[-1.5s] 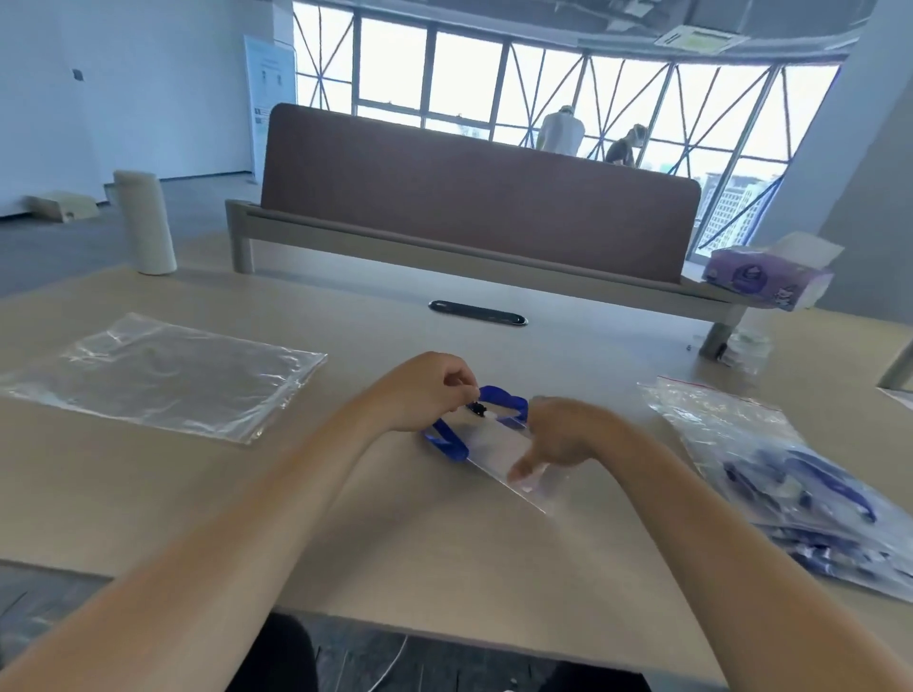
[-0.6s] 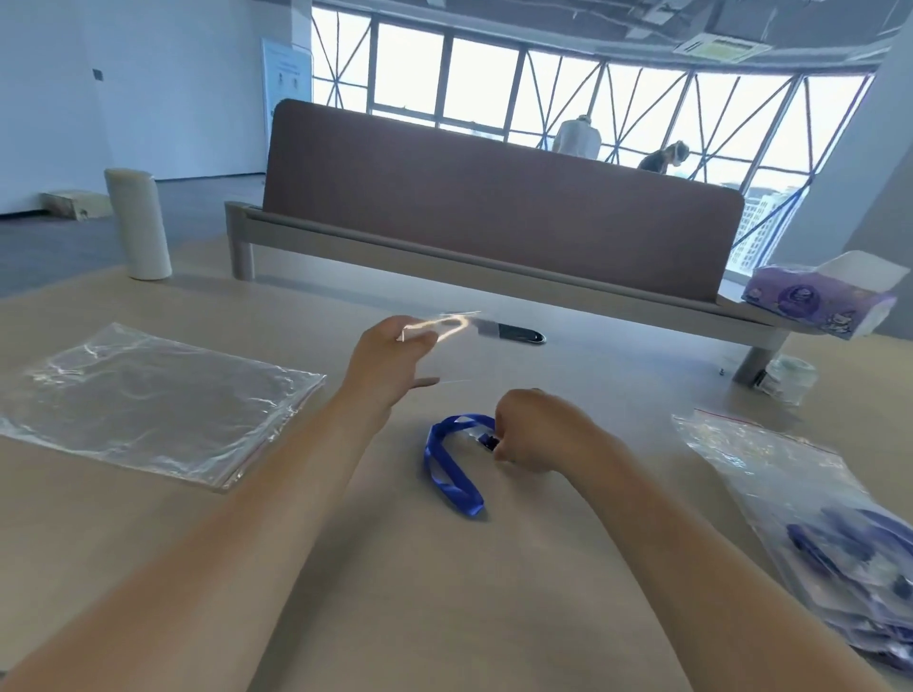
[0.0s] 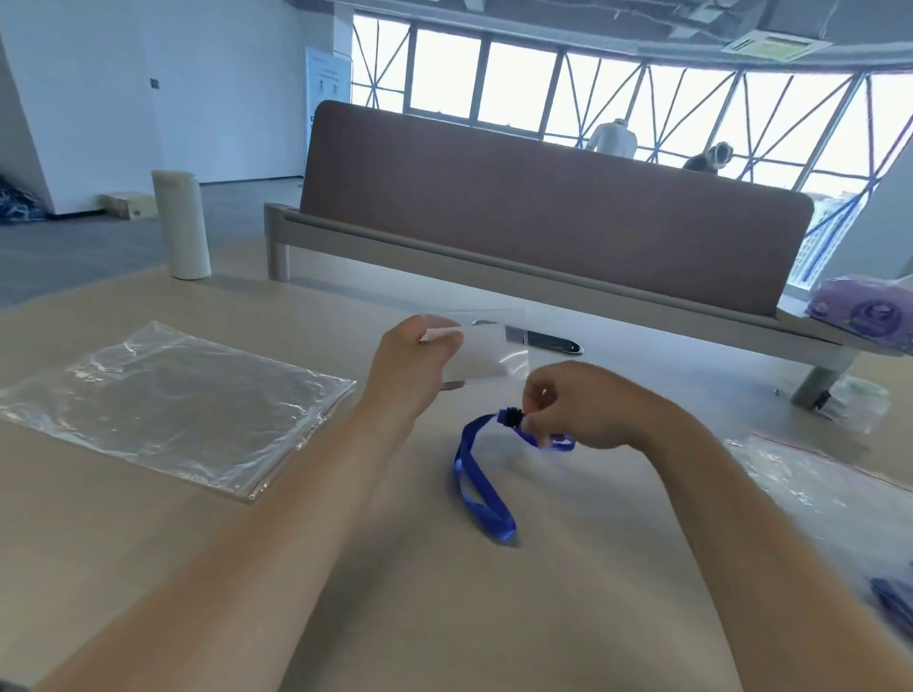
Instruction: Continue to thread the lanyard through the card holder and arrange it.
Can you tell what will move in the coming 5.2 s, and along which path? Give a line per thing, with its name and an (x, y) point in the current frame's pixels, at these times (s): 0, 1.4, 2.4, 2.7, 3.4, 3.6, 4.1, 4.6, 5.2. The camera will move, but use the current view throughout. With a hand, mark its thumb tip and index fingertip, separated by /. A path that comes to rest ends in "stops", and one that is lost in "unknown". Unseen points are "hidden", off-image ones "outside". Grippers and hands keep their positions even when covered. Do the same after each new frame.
clear card holder with white card: (478, 350) (517, 430) (430, 319) (476, 364) (458, 314) (452, 326) (491, 391) (506, 418) (501, 422)
blue lanyard: (482, 464) (553, 463) (524, 454) (586, 417) (459, 328) (451, 345) (486, 385) (493, 407) (485, 410)
left hand: (455, 334)/(465, 328) (513, 387)/(506, 382) (416, 302)/(415, 299) (452, 334)/(454, 337) (424, 305)/(427, 297) (420, 310)/(422, 302) (476, 355)/(480, 358) (498, 376)/(494, 377) (490, 372)/(491, 378)
right hand: (524, 423)/(530, 423) (516, 353)/(523, 349) (472, 404)/(474, 425) (509, 381)/(504, 387) (486, 367)/(471, 381) (480, 384)/(492, 408) (496, 352)/(497, 358) (507, 367)/(513, 376) (497, 366)/(508, 372)

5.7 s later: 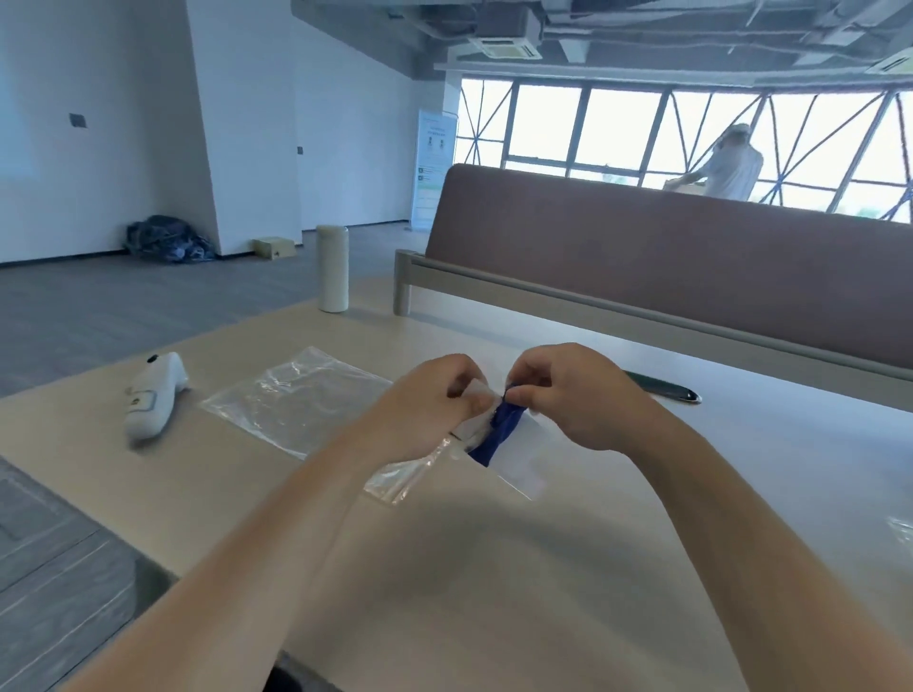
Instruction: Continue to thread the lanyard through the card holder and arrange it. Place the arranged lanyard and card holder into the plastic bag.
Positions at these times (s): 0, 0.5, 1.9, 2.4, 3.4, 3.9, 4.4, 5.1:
clear card holder with white card: (511, 439) (518, 433) (598, 447) (589, 446) (568, 441) (550, 444) (539, 438) (511, 439)
blue lanyard: (496, 432) (513, 434) (591, 442) (581, 440) (552, 428) (541, 433) (527, 437) (522, 422)
clear zip bag with red seal: (321, 410) (337, 412) (476, 403) (470, 403) (474, 405) (474, 405) (465, 403) (496, 414)
left hand: (492, 393)/(486, 394) (444, 455)/(418, 437) (538, 428)/(540, 437) (540, 402)/(539, 416) (536, 402)/(544, 416) (520, 395)/(525, 406) (536, 389)/(541, 393) (530, 371)/(533, 378)
right hand: (509, 385)/(507, 392) (519, 394)/(519, 403) (594, 399)/(597, 409) (584, 400)/(597, 400) (555, 392)/(572, 395) (547, 449)/(546, 435) (580, 408)/(581, 414) (562, 393)/(571, 390)

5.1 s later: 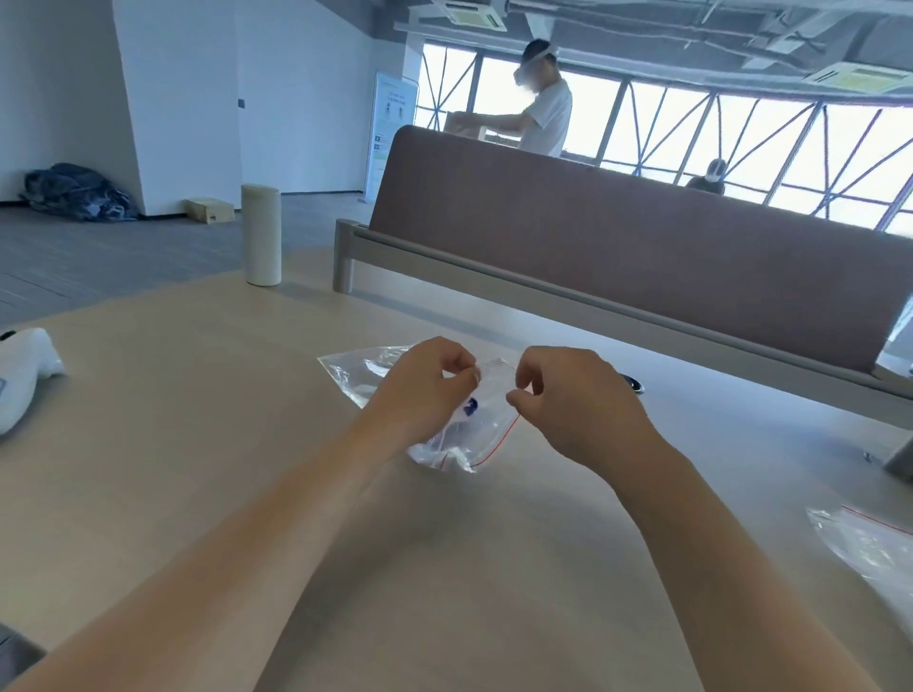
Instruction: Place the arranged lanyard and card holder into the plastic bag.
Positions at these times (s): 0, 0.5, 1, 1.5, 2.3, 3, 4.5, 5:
clear card holder with white card: (449, 435) (446, 463) (451, 479) (524, 459) (508, 538) (514, 564) stops
blue lanyard: (462, 417) (464, 452) (450, 477) (496, 443) (478, 525) (489, 557) (477, 563) (473, 560)
clear zip bag with red seal: (435, 407) (448, 427) (465, 455) (541, 403) (528, 454) (522, 504) (509, 510) (516, 498)
left hand: (474, 361)/(476, 368) (456, 415)/(440, 430) (392, 432)/(391, 454) (472, 355)/(445, 323) (463, 328)/(461, 355) (457, 363)/(458, 379) (479, 401)/(467, 412) (461, 380)/(452, 391)
right hand: (507, 386)/(516, 383) (543, 414)/(532, 412) (520, 483)/(548, 478) (682, 333)/(655, 352) (685, 387)/(693, 393) (525, 391)/(527, 392) (564, 414)/(573, 432) (645, 412)/(652, 446)

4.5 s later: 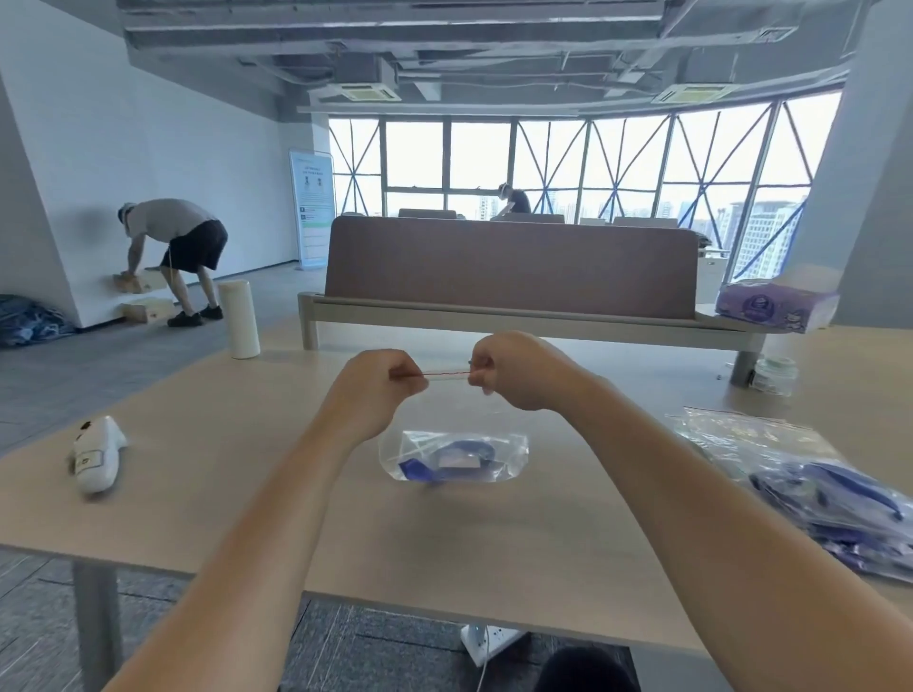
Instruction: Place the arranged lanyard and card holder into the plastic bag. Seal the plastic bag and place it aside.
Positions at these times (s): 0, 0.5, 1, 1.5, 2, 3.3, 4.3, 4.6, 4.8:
clear card holder with white card: (459, 459) (460, 459) (460, 458) (446, 419) (428, 364) (515, 169) (904, 386) outside (904, 490)
blue lanyard: (442, 464) (440, 463) (438, 459) (419, 418) (409, 363) (501, 171) (871, 382) (867, 449) (857, 473)
clear zip bag with red seal: (454, 431) (456, 424) (456, 418) (439, 370) (424, 336) (527, 148) (878, 346) (858, 416) (845, 441)
left hand: (424, 376)/(419, 384) (411, 368)/(408, 375) (374, 367)/(376, 373) (366, 316)/(372, 322) (376, 284)/(382, 285) (488, 134)/(483, 133) (752, 300)/(758, 298) (733, 345)/(740, 346) (721, 370)/(732, 361)
right hand: (470, 372)/(477, 381) (512, 361)/(520, 377) (522, 351)/(523, 368) (496, 307)/(487, 308) (470, 281)/(463, 281) (630, 125)/(624, 111) outside (882, 360)/(880, 354) (855, 383)/(849, 379)

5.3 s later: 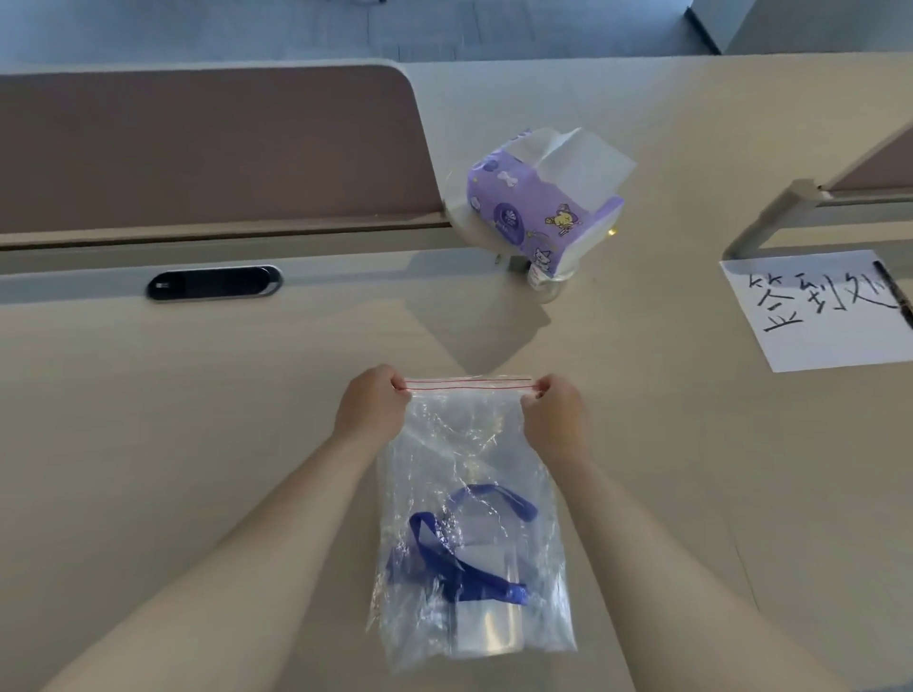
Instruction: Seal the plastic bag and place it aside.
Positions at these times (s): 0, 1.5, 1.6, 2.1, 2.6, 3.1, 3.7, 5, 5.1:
clear card holder with white card: (486, 602) (495, 597) (497, 599) (510, 607) (513, 612) (509, 620) (558, 468) hidden hidden
blue lanyard: (459, 574) (472, 568) (474, 570) (488, 575) (491, 580) (482, 597) (520, 463) hidden hidden
clear zip bag with red seal: (474, 517) (482, 522) (483, 522) (493, 530) (498, 533) (500, 524) (573, 346) hidden hidden
stack of bagged blue lanyards: (471, 521) (469, 511) (470, 512) (473, 518) (478, 521) (489, 519) (563, 368) hidden hidden
left hand: (398, 395)/(402, 395) (405, 399)/(404, 404) (403, 400)/(403, 406) (407, 411)/(406, 416) (414, 407)/(414, 413) (401, 395)/(401, 404) (383, 184)/(363, 188) unknown
right hand: (538, 397)/(531, 393) (550, 416)/(542, 420) (551, 414)/(544, 419) (542, 419)/(537, 435) (548, 422)/(545, 429) (593, 400)/(578, 419) outside/(896, 297) unknown

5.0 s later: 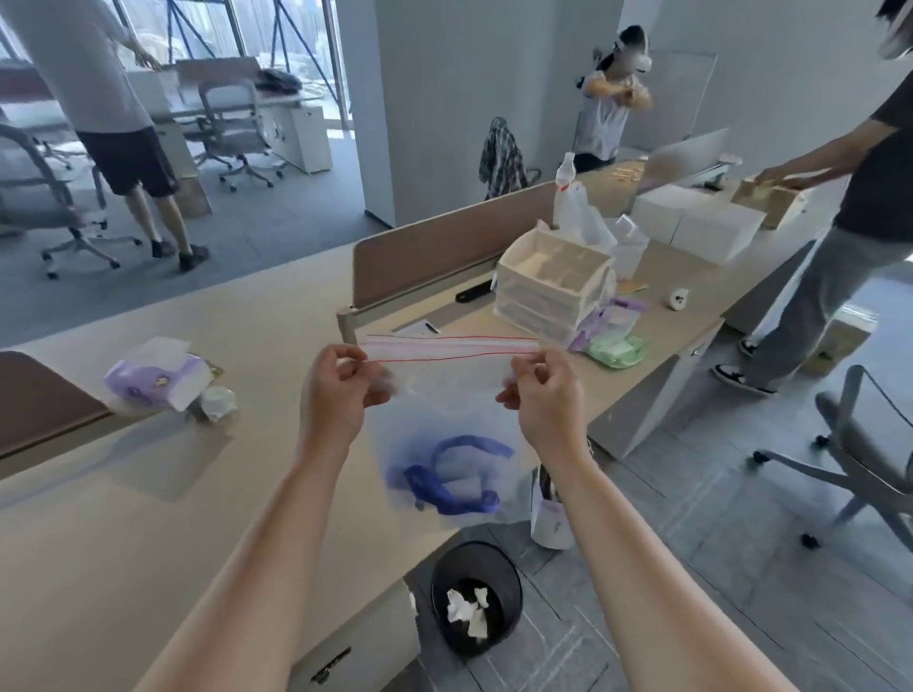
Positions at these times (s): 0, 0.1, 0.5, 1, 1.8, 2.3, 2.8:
clear card holder with white card: (464, 497) (483, 483) (504, 433) (492, 371) (555, 405) (496, 412) (486, 413)
blue lanyard: (445, 495) (467, 484) (490, 439) (483, 376) (547, 410) (487, 416) (473, 416)
clear zip bag with red seal: (455, 437) (471, 429) (485, 386) (475, 340) (527, 379) (475, 392) (463, 394)
stack of bagged blue lanyards: (452, 431) (468, 422) (481, 382) (471, 338) (523, 378) (469, 388) (456, 393)
left hand: (371, 368)/(364, 360) (384, 364)/(378, 357) (402, 339)/(399, 334) (410, 317)/(406, 315) (459, 365)/(458, 360) (411, 371)/(410, 365) (392, 372)/(393, 369)
right hand: (522, 356)/(518, 364) (535, 348)/(531, 356) (536, 305)/(532, 317) (514, 279)/(513, 290) (526, 315)/(529, 323) (477, 333)/(478, 339) (454, 339)/(453, 345)

